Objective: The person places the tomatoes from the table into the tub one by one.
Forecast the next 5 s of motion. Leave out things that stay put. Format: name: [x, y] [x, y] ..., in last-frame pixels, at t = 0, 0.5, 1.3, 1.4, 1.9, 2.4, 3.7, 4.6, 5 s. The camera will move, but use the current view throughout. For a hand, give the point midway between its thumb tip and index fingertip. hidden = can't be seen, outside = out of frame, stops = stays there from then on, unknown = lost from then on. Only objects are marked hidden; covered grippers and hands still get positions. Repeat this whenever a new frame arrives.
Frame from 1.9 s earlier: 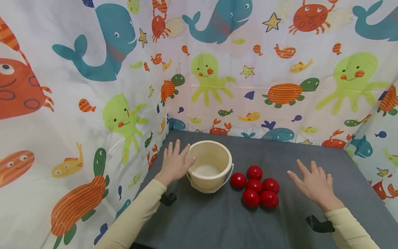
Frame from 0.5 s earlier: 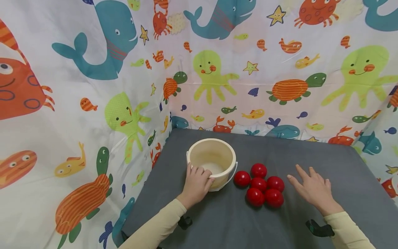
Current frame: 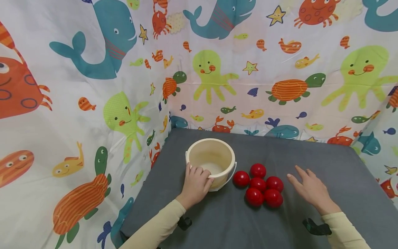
red tomato: [274, 183] [274, 183] [273, 183] [273, 182] [273, 182] [273, 182] [263, 142] [209, 149] [205, 156]
right hand: [292, 171] [288, 174] [276, 176] [276, 177] [275, 177] [275, 177] [265, 136] [210, 145] [205, 151]

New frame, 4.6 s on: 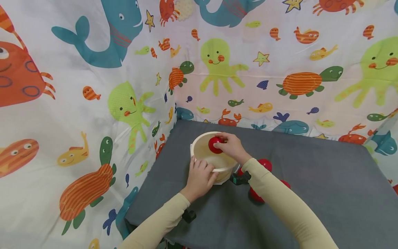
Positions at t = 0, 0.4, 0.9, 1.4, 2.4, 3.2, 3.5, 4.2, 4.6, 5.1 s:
red tomato: [216, 145] [211, 151] [213, 154] [214, 157] [223, 160] stops
right hand: [216, 140] [211, 145] [210, 148] [210, 151] [210, 155] [219, 142] [254, 134] [308, 154] [300, 166] [292, 175]

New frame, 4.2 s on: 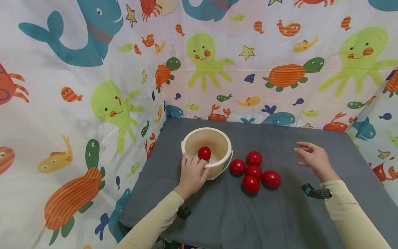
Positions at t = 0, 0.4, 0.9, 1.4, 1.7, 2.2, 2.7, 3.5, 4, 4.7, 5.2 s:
red tomato: [271, 179] [271, 179] [271, 179] [271, 179] [270, 179] [270, 179] [270, 179] [272, 177] [271, 162] [247, 140] [222, 134]
right hand: [295, 145] [288, 157] [280, 166] [276, 170] [273, 170] [271, 171] [271, 172] [273, 169] [273, 154] [249, 133] [226, 127]

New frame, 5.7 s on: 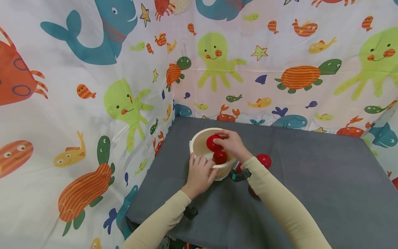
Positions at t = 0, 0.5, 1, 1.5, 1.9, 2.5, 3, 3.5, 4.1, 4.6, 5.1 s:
red tomato: [215, 143] [212, 148] [212, 149] [212, 160] stops
right hand: [216, 137] [212, 141] [212, 143] [214, 142] [213, 142] [223, 136] [268, 134] [284, 150] [276, 165] [268, 169] [265, 169]

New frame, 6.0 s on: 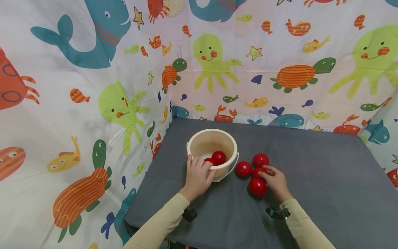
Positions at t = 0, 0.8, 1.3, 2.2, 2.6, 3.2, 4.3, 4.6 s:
red tomato: [259, 174] [265, 171] [266, 160] [243, 138] [228, 138] [214, 142] [206, 158] [206, 158]
right hand: [262, 169] [266, 165] [268, 152] [245, 131] [230, 132] [215, 136] [211, 143] [212, 143]

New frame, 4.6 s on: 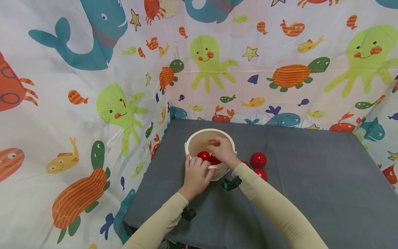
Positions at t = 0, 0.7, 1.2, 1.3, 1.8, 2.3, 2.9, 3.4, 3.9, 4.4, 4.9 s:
red tomato: [261, 174] [261, 174] [261, 174] [261, 174] [261, 174] [261, 174] [257, 178] [256, 176] [257, 178] [264, 168] [267, 153]
right hand: [209, 143] [211, 142] [242, 135] [250, 136] [276, 152] [273, 165] [260, 170] [258, 170] [260, 170] [268, 161] [271, 145]

